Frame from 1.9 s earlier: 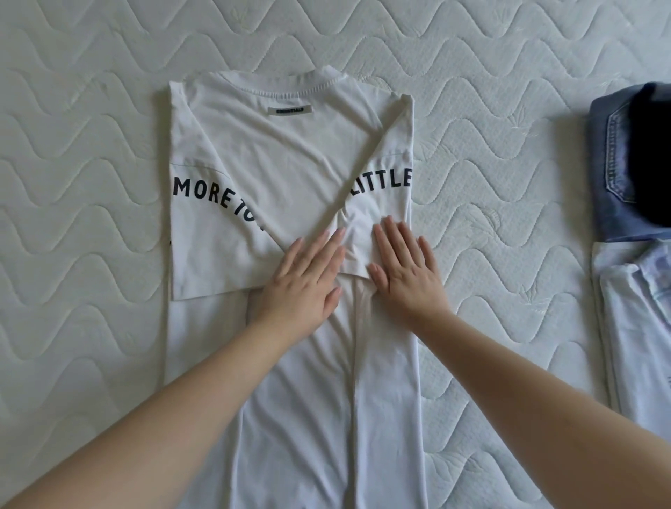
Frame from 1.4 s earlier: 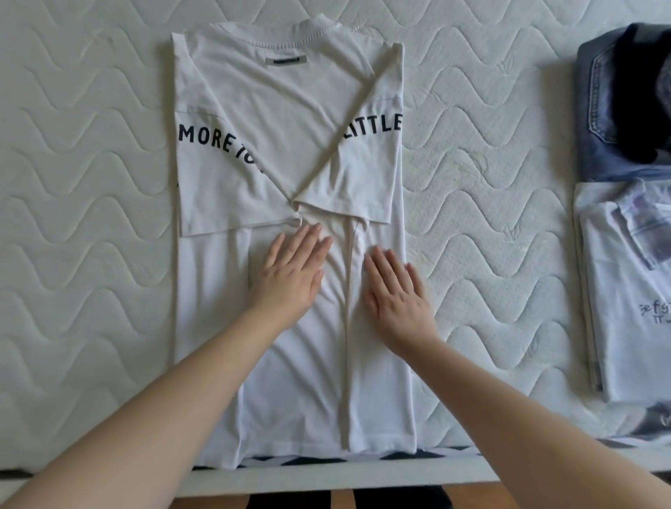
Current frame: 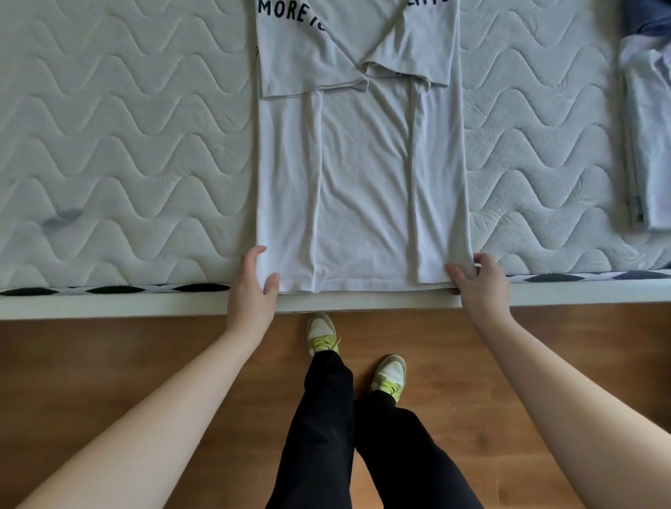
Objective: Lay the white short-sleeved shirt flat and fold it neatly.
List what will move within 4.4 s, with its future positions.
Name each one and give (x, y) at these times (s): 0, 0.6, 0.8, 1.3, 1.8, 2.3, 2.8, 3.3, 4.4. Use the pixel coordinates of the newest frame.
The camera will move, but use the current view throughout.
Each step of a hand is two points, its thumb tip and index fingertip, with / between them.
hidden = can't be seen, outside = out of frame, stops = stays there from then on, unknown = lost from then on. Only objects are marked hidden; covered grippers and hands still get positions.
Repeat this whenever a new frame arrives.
white short-sleeved T-shirt with black lettering: (362, 115) (366, 120) (366, 120) (365, 123) (365, 131) (372, 157) (399, 236) (418, 233) (369, 90)
left hand: (277, 273)/(265, 249) (313, 266)/(306, 265) (325, 265)/(316, 270) (279, 279)/(275, 258) (258, 292)/(267, 262) (272, 301)/(283, 296) (269, 385)/(293, 366) (246, 342)/(273, 316) (261, 29)/(280, 27)
right hand: (450, 262)/(463, 260) (414, 284)/(415, 268) (422, 280)/(426, 261) (458, 271)/(449, 258) (476, 285)/(462, 259) (478, 289)/(471, 280) (546, 373)/(526, 362) (590, 354)/(576, 334) (462, 14)/(452, 11)

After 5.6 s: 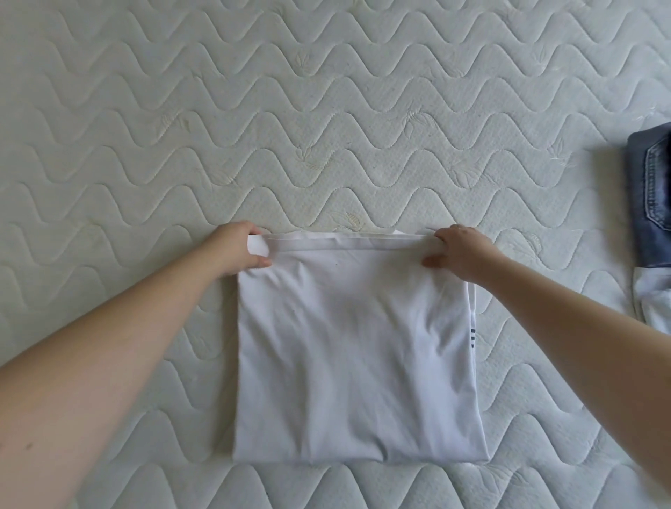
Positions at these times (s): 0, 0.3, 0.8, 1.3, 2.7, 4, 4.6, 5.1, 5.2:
white short-sleeved T-shirt with black lettering: (356, 346) (362, 347) (430, 110) (383, 288) (387, 284) (379, 282) (377, 277) stops
left hand: (269, 265)/(255, 232) (267, 262)/(265, 247) (212, 99)/(198, 57) (269, 382)/(291, 369) (463, 362)/(461, 358) (451, 361)/(451, 342) (441, 351)/(444, 315) (401, 325)/(403, 292) (378, 318)/(377, 283)
right hand: (420, 264)/(433, 244) (448, 259)/(455, 249) (631, 107)/(654, 85) (483, 374)/(479, 362) (498, 352)/(493, 343) (478, 339)/(489, 369) (482, 298)/(474, 302) (469, 303)/(489, 272) (446, 314)/(462, 279)

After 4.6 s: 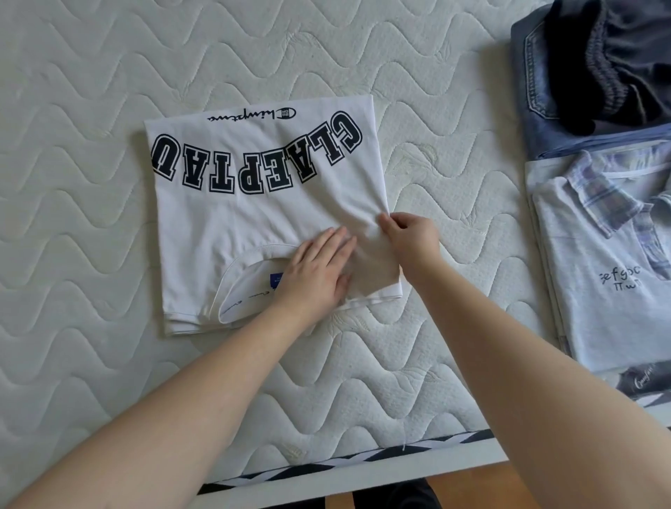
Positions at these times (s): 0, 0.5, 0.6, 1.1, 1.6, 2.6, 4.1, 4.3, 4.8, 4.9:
white short-sleeved T-shirt with black lettering: (273, 210) (268, 209) (271, 208) (273, 212) (276, 210) (223, 257) (203, 266) (186, 265) (69, 250) outside
left hand: (346, 272)/(348, 238) (301, 253)/(304, 221) (278, 249)/(277, 217) (233, 300)/(229, 268) (190, 294)/(179, 306) (100, 288)/(76, 279) (195, 376)/(190, 373) (173, 374)/(174, 366) (1, 358)/(7, 348) outside
right hand: (381, 214)/(376, 221) (365, 220)/(383, 187) (349, 237)/(361, 199) (369, 272)/(400, 240) (372, 266)/(392, 273) (202, 383)/(213, 392) (105, 257)/(108, 233) (101, 237)/(107, 212) (55, 72)/(134, 76) outside

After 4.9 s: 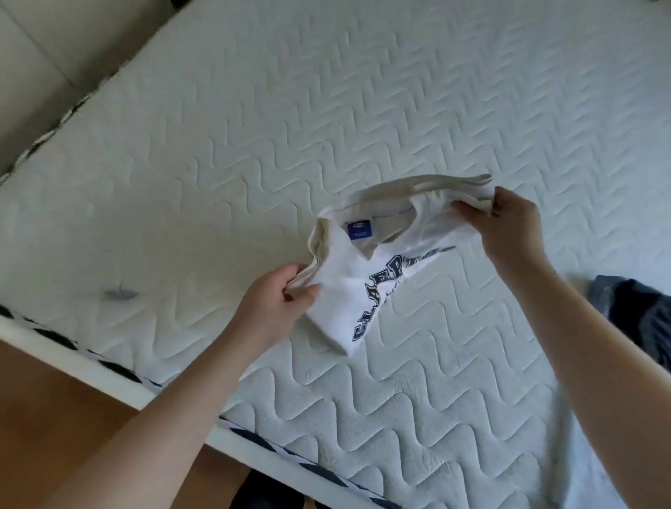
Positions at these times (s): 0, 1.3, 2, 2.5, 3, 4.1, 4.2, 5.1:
white short-sleeved T-shirt with black lettering: (372, 260) hidden hidden hidden outside outside outside outside

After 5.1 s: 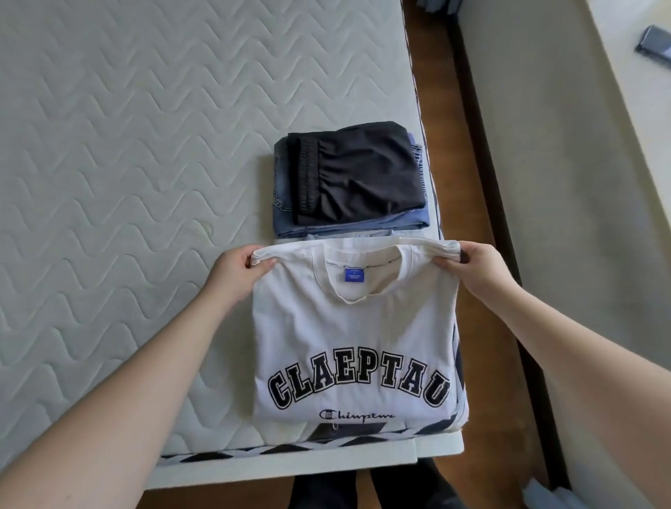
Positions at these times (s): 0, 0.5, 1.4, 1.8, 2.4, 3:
white short-sleeved T-shirt with black lettering: (356, 336) (354, 328) (349, 316) stops
left hand: (275, 263)/(275, 257) (277, 258)/(273, 258) (283, 370)/(278, 367) (282, 383)/(279, 375) (283, 389)/(275, 393) (344, 365)/(330, 332)
right hand: (433, 260)/(436, 258) (412, 245)/(425, 251) (427, 350)/(444, 356) (431, 376)/(448, 377) (438, 375)/(453, 383) (380, 361)/(388, 328)

